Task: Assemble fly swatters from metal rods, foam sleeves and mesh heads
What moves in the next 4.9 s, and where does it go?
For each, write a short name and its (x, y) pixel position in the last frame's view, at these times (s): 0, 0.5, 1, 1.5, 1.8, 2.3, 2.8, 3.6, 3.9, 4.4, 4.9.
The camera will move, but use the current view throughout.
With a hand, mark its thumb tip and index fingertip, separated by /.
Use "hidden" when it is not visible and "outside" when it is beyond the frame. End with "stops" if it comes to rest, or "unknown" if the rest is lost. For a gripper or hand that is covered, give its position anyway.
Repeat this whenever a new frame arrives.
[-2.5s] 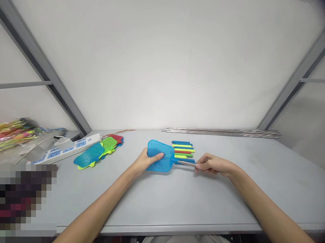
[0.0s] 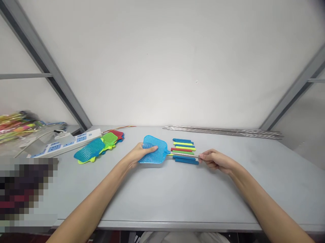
blue mesh swatter head: (154, 150) (151, 145) (147, 130) (132, 156) (126, 154) (126, 155) (122, 159) (121, 164) (124, 163) stops
short metal rod: (186, 156) (185, 152) (186, 147) (174, 161) (173, 155) (172, 155) (168, 151) (168, 150) (170, 151) (169, 150) (171, 153)
blue foam handle sleeve: (187, 161) (187, 161) (187, 161) (187, 161) (187, 161) (186, 162) (193, 158) (200, 145) (199, 146) (199, 144) (194, 149)
left hand: (159, 147)/(159, 147) (154, 141)/(155, 141) (148, 135)/(150, 137) (173, 155)/(182, 158) (169, 150)/(178, 153) (163, 145)/(175, 151) (157, 142)/(174, 147) (153, 143)/(172, 148) (160, 145)/(173, 148) (161, 144)/(171, 148) (166, 148)/(175, 150)
right hand: (200, 154)/(202, 163) (199, 153)/(200, 162) (199, 150)/(196, 159) (192, 157)/(189, 169) (196, 153)/(197, 162) (196, 166)/(197, 165) (200, 146)/(198, 150) (208, 142)/(206, 143) (208, 142)/(206, 144) (207, 141)/(205, 143) (202, 144)/(199, 149)

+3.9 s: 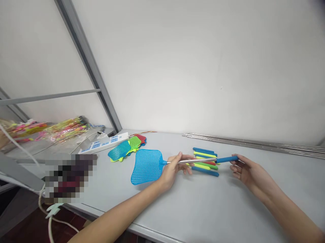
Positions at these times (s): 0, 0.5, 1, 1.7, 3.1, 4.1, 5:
blue mesh swatter head: (147, 167) (147, 167) (149, 166) (150, 171) (164, 141) (168, 146) (172, 149)
short metal rod: (191, 161) (190, 159) (192, 162) (193, 181) (185, 165) (184, 177) (187, 178)
blue foam handle sleeve: (227, 159) (227, 158) (222, 162) (223, 189) (205, 190) (200, 206) (198, 201)
left hand: (181, 153)/(194, 158) (182, 152)/(193, 157) (187, 156)/(197, 161) (198, 173)/(199, 191) (183, 154)/(193, 163) (173, 153)/(176, 158) (175, 157)/(180, 163)
right hand: (238, 156)/(235, 157) (236, 155)/(234, 157) (230, 158)/(225, 162) (216, 184)/(215, 195) (199, 179)/(193, 185) (192, 186)/(191, 198) (194, 187)/(192, 198)

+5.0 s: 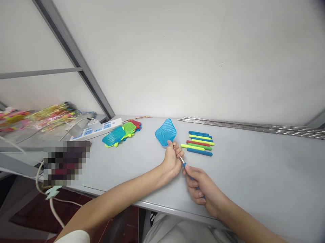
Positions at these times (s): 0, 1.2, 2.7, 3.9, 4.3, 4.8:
left hand: (169, 140)/(174, 145) (172, 143)/(176, 146) (170, 133)/(174, 141) (174, 136)/(176, 142) stops

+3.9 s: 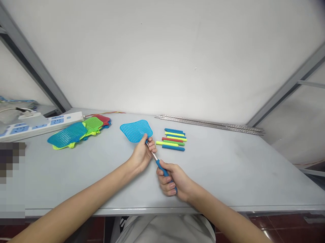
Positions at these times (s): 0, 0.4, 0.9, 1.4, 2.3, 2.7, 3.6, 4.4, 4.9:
blue mesh swatter head: (137, 131) (137, 127) (134, 127) (137, 123) (140, 136) (135, 145) (180, 110) (214, 136) (214, 136)
short metal rod: (154, 155) (153, 152) (153, 152) (154, 153) (176, 151) (174, 158) hidden (244, 143) (247, 138)
blue foam handle sleeve: (166, 174) (166, 174) (165, 175) (166, 178) (190, 156) (190, 165) (224, 135) (254, 151) (260, 153)
left hand: (149, 134)/(150, 140) (151, 133)/(154, 144) (150, 133)/(153, 145) (152, 133)/(157, 146) (173, 152)/(174, 153) (168, 158)/(169, 162) (176, 165)/(186, 160) (177, 168)/(183, 162) (177, 168)/(182, 169)
right hand: (161, 162)/(163, 174) (162, 160)/(162, 174) (161, 161)/(161, 175) (161, 160)/(157, 175) (184, 152)/(182, 162) (180, 158)/(180, 168) (218, 139)/(214, 136) (245, 151)/(244, 149) (239, 138)/(237, 137)

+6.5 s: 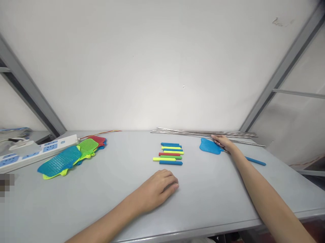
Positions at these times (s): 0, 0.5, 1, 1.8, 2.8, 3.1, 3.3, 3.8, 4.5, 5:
long metal rod: hidden (214, 133) (200, 133) (209, 131) (218, 159) (217, 161) (216, 163) (218, 164) (218, 165) (219, 167)
left hand: (177, 186)/(180, 189) (175, 182)/(181, 181) (153, 153)/(148, 137) (156, 157)/(150, 166) (159, 160)/(154, 165) (160, 164)/(154, 170) (161, 165)/(155, 171) (161, 168)/(156, 174) (164, 172)/(159, 179) (165, 172)/(160, 179)

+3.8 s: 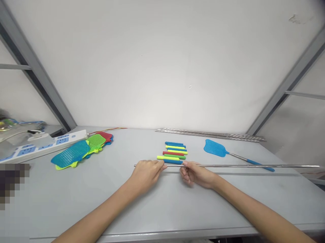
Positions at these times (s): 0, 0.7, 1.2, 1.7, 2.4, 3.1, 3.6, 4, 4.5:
left hand: (165, 167)/(159, 171) (168, 170)/(162, 177) (169, 170)/(164, 177) (171, 171)/(165, 177) (173, 169)/(166, 175) (164, 159)/(151, 167) (166, 165)/(150, 172) (169, 168)/(152, 177) (169, 169)/(156, 181)
right hand: (185, 161)/(185, 175) (183, 164)/(184, 179) (183, 163)/(182, 180) (182, 163)/(181, 180) (181, 162)/(176, 178) (187, 154)/(185, 168) (185, 160)/(181, 176) (186, 161)/(181, 178) (184, 163)/(181, 180)

